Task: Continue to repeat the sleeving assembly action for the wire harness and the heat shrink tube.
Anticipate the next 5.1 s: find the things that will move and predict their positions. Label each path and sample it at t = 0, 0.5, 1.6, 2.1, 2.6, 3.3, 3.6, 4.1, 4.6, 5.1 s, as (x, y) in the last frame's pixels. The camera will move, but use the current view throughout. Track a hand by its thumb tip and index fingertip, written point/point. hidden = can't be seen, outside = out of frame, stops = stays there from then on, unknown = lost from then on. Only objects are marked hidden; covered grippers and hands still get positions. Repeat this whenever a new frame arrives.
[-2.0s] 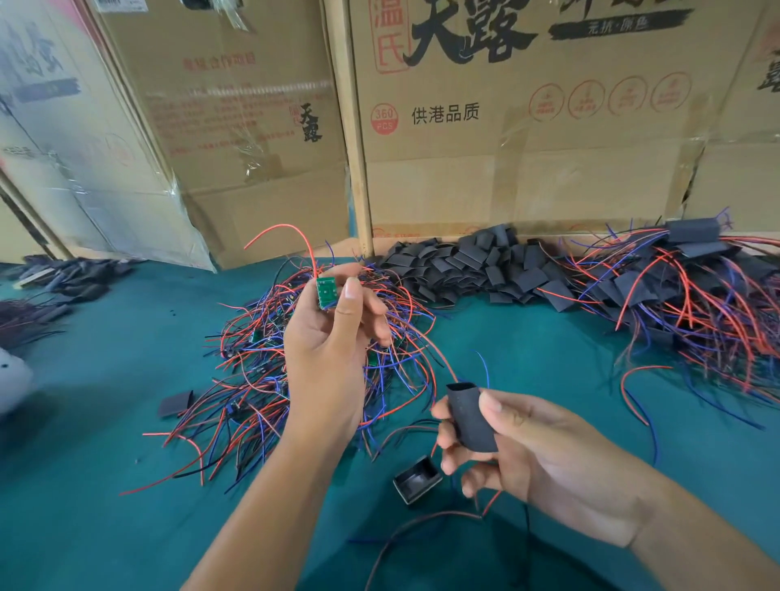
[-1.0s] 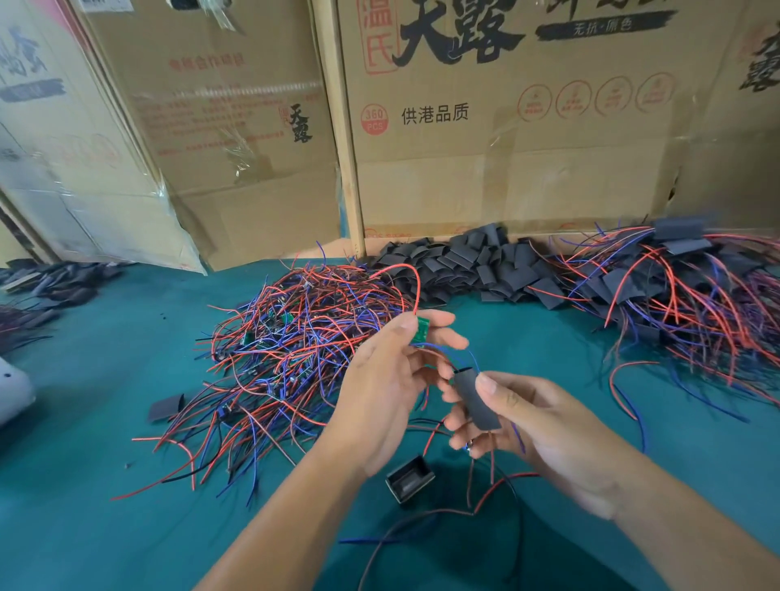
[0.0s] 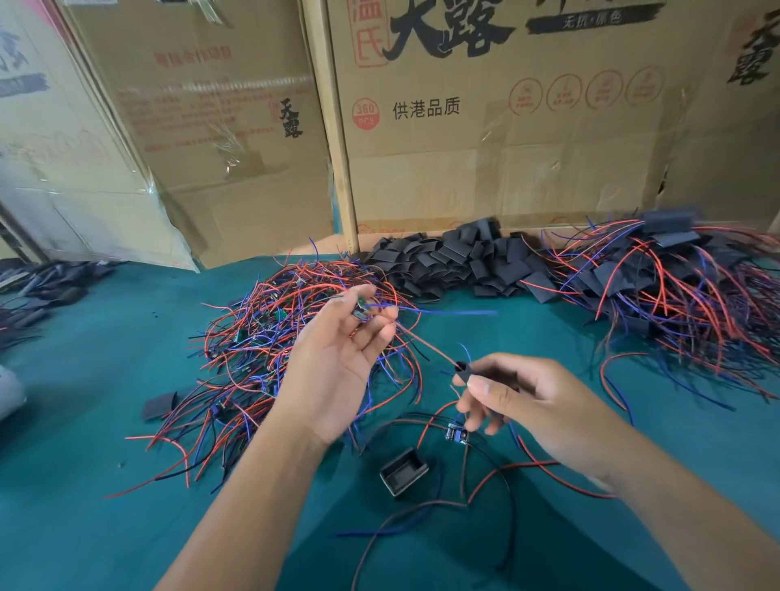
wire harness with small circuit board: (363, 311) (359, 307) (369, 307) (419, 332) (441, 360) (444, 372) (447, 379) (448, 385) stops
black heat shrink tube: (469, 374) (487, 366) (489, 371) (482, 374) (475, 379) (474, 385) (471, 386) (470, 394) stops
left hand: (356, 298)/(377, 293) (353, 295)/(372, 292) (358, 296)/(373, 291) (417, 318)/(424, 318) (446, 334)/(434, 350) (456, 369)/(455, 370) (445, 367)/(442, 373) (454, 391)/(455, 383) (451, 392)/(451, 388) (448, 389)/(440, 386)
right hand: (474, 384)/(458, 389) (472, 374)/(480, 370) (465, 383)/(486, 356) (463, 386)/(485, 362) (464, 388)/(492, 370) (456, 396)/(468, 365) (462, 402)/(466, 368) (459, 406)/(453, 372) (456, 409)/(444, 372) (461, 421)/(451, 369)

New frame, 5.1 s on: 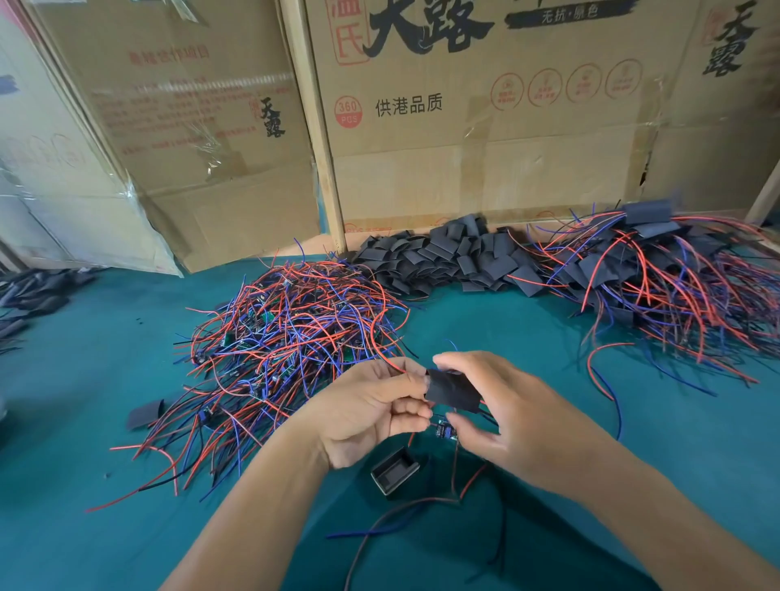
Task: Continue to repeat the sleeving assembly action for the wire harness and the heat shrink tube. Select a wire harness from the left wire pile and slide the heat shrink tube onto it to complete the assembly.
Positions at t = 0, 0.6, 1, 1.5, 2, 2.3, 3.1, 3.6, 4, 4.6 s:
wire harness with small circuit board: (439, 386) (551, 245) (637, 227) hidden hidden hidden hidden hidden hidden hidden
black heat shrink tube: (453, 390) (556, 247) (638, 224) hidden hidden hidden hidden hidden hidden hidden
black heat shrink tube: hidden hidden hidden hidden hidden (501, 262) (471, 368) (465, 374) stops
left hand: (436, 386)/(428, 383) (427, 356)/(438, 364) (424, 356)/(434, 363) (423, 362)/(426, 380) (427, 369)/(409, 382) (424, 365)/(406, 382) (246, 361)/(255, 369) (252, 317)/(256, 322) (272, 316)/(263, 307) (282, 310)/(277, 299)
right hand: (450, 417)/(439, 366) (557, 253)/(555, 236) (652, 235)/(642, 220) (528, 258)/(523, 245) (514, 281)/(530, 264) (500, 272)/(516, 254) (460, 387)/(463, 360) (454, 392)/(460, 362) stops

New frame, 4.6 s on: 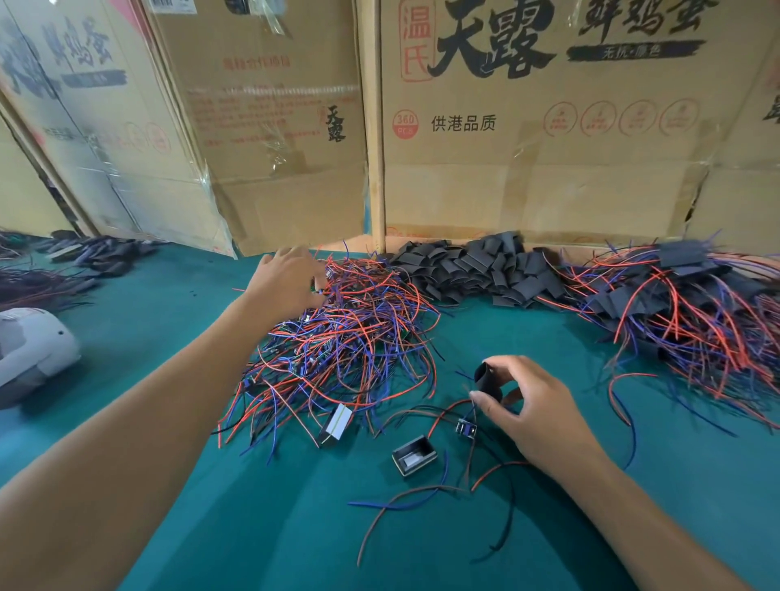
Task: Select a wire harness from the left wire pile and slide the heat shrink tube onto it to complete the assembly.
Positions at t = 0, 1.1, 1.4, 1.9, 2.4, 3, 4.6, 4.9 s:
wire harness with small circuit board: (318, 288) (406, 278) (378, 286) (366, 276) (375, 281) (375, 282) hidden (396, 459)
black heat shrink tube: (489, 383) (492, 380) (476, 391) (446, 422) (446, 404) (443, 408) (461, 447) (461, 449)
left hand: (324, 300)/(321, 289) (399, 275)/(417, 274) (368, 283)/(381, 277) (354, 274)/(371, 272) (368, 277)/(390, 274) (363, 277)/(374, 281) unknown
right hand: (474, 394)/(483, 367) (478, 392)/(485, 370) (461, 412)/(464, 391) (439, 444)/(435, 417) (438, 429)/(438, 392) (433, 432)/(432, 394) (438, 462)/(436, 433) (441, 463)/(436, 438)

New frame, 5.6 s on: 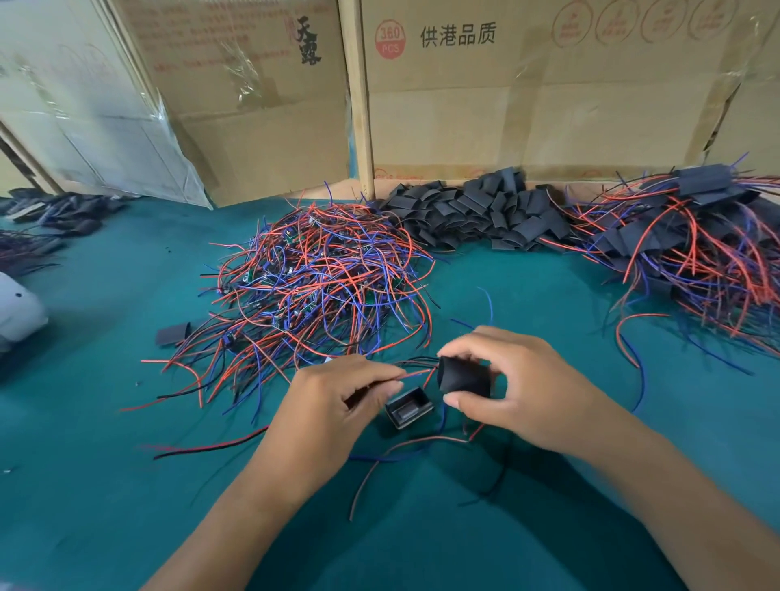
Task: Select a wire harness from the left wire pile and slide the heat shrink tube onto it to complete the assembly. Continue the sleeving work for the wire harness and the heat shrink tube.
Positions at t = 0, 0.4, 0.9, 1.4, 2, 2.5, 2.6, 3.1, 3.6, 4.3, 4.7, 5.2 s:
wire harness with small circuit board: (357, 395) (360, 400) (349, 407) (305, 415) (378, 371) (429, 350) (429, 352) (426, 358) (429, 363) (450, 363) (576, 224) (693, 173)
black heat shrink tube: (464, 378) (459, 386) (431, 402) (419, 413) (445, 378) (460, 352) (458, 354) (455, 361) (454, 364) (466, 364) (582, 226) (693, 173)
left hand: (396, 382)/(405, 377) (401, 389)/(410, 383) (382, 420)/(396, 372) (306, 435)/(302, 420) (376, 384)/(367, 379) (426, 352)/(430, 347) (429, 356)/(430, 346) (426, 357)/(427, 354) (434, 360)/(440, 357) (441, 357)/(439, 356) (411, 309)/(423, 313) (416, 314)/(429, 320)
right hand: (448, 396)/(439, 364) (437, 406)/(429, 368) (414, 419)/(404, 387) (402, 433)/(384, 386) (432, 397)/(438, 368) (451, 369)/(452, 331) (449, 376)/(447, 336) (445, 380)/(442, 342) (438, 381)/(432, 344) (458, 367)/(452, 359) (562, 231)/(569, 221) (690, 155)/(686, 156)

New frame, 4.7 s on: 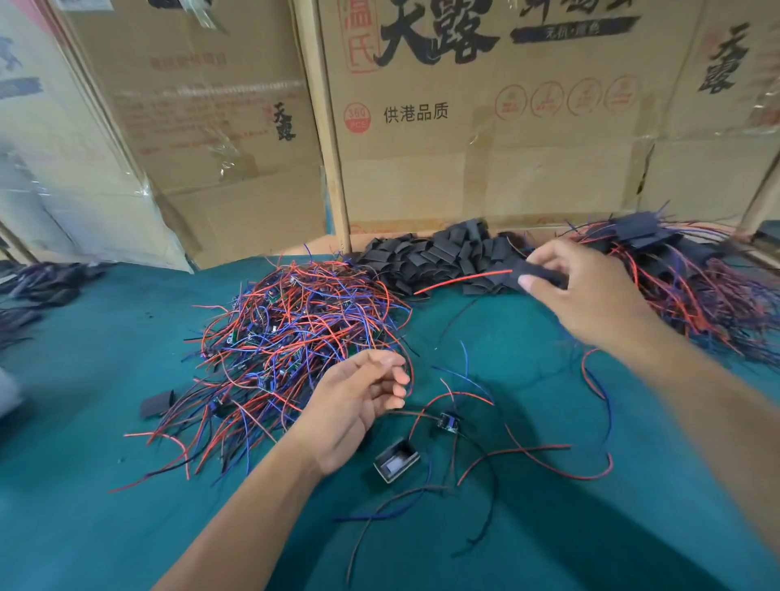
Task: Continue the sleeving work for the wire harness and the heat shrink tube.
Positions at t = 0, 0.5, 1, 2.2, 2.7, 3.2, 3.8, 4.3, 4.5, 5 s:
wire harness with small circuit board: (531, 275) (627, 221) hidden hidden hidden hidden hidden hidden hidden hidden
black heat shrink tube: (536, 277) (627, 221) hidden hidden hidden hidden hidden hidden hidden hidden
small rectangular metal casing: (313, 434) (313, 434) (313, 434) (313, 434) (358, 395) (406, 353) (392, 429) (370, 451) stops
wire harness with small circuit board: hidden hidden hidden hidden hidden hidden hidden (292, 343) (321, 333) (410, 292)
left hand: (393, 362)/(404, 365) (397, 367)/(410, 371) (406, 376)/(414, 385) (424, 404)/(426, 411) unknown
right hand: (520, 282)/(525, 273) (621, 207)/(619, 207) (550, 235)/(555, 215) (363, 348)/(371, 354) (280, 459)/(312, 421) (378, 365)/(392, 350) (364, 443)/(386, 397) (380, 408)/(398, 389) (387, 385)/(399, 372) (426, 348)/(418, 350)

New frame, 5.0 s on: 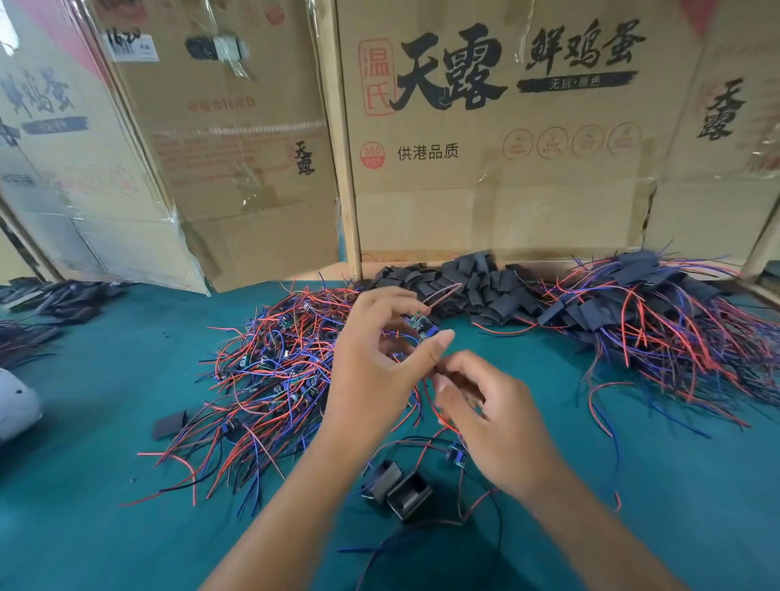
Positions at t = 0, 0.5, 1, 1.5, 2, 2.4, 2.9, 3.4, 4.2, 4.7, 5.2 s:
wire harness with small circuit board: (420, 325) (412, 339) (412, 345) (394, 342) (368, 356) (379, 425) (432, 423) (415, 421) (413, 422) (412, 420) (415, 431)
black heat shrink tube: hidden hidden hidden hidden hidden hidden hidden hidden (395, 285) (459, 319) (462, 402)
left hand: (444, 334)/(429, 313) (420, 346)/(409, 330) (421, 352)/(427, 323) (401, 348)/(407, 327) (381, 364)/(383, 351) (381, 368)/(378, 372) (457, 400)/(454, 417) (445, 395)/(442, 414) (449, 397)/(443, 418) (448, 396)/(440, 420) (447, 406)/(443, 420)
right hand: (434, 380)/(427, 381) (437, 382)/(433, 390) (469, 374)/(510, 365) (444, 409)/(461, 420) (484, 393)/(478, 406) (482, 404)/(483, 402) (457, 398)/(461, 399) (396, 275)/(396, 283) (392, 287)/(409, 294) (461, 321)/(476, 324) (470, 411)/(478, 410)

